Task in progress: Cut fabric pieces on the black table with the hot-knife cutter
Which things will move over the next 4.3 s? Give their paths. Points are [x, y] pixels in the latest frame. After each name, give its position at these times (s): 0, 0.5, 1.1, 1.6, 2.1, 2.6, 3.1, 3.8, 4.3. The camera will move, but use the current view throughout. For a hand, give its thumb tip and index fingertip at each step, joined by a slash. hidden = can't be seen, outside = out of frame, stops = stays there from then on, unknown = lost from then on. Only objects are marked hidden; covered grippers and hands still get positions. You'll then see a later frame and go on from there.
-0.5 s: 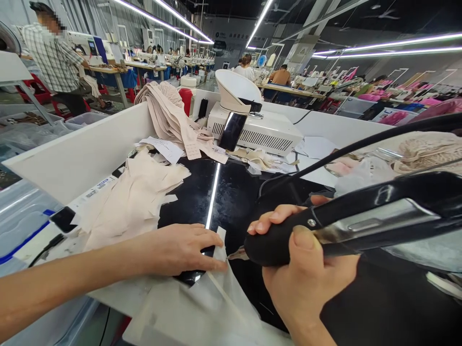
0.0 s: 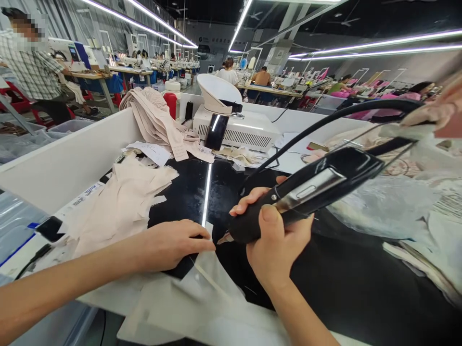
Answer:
black hot-knife cutter: [303, 194] outside stops
pale fabric piece: [208, 271] [214, 262] [231, 200] [212, 181] [215, 180] [211, 178] [216, 176] stops
pale fabric piece: hidden hidden hidden hidden hidden hidden [126, 202] [126, 214] [164, 229]
left hand: [189, 243]/[213, 251] [212, 238]/[211, 244] [200, 175]/[200, 178] [196, 176]/[201, 176] [198, 185]/[199, 171] [191, 167]/[194, 157] [128, 173]/[118, 178] [148, 176]/[133, 180] [175, 194]/[162, 202]
right hand: [260, 197]/[275, 188] [278, 226]/[274, 216] [219, 183]/[223, 194] [214, 175]/[217, 173] [228, 173]/[231, 171] [224, 179]/[220, 181] [206, 184]/[202, 183] [172, 195]/[173, 197] [181, 222]/[188, 229]

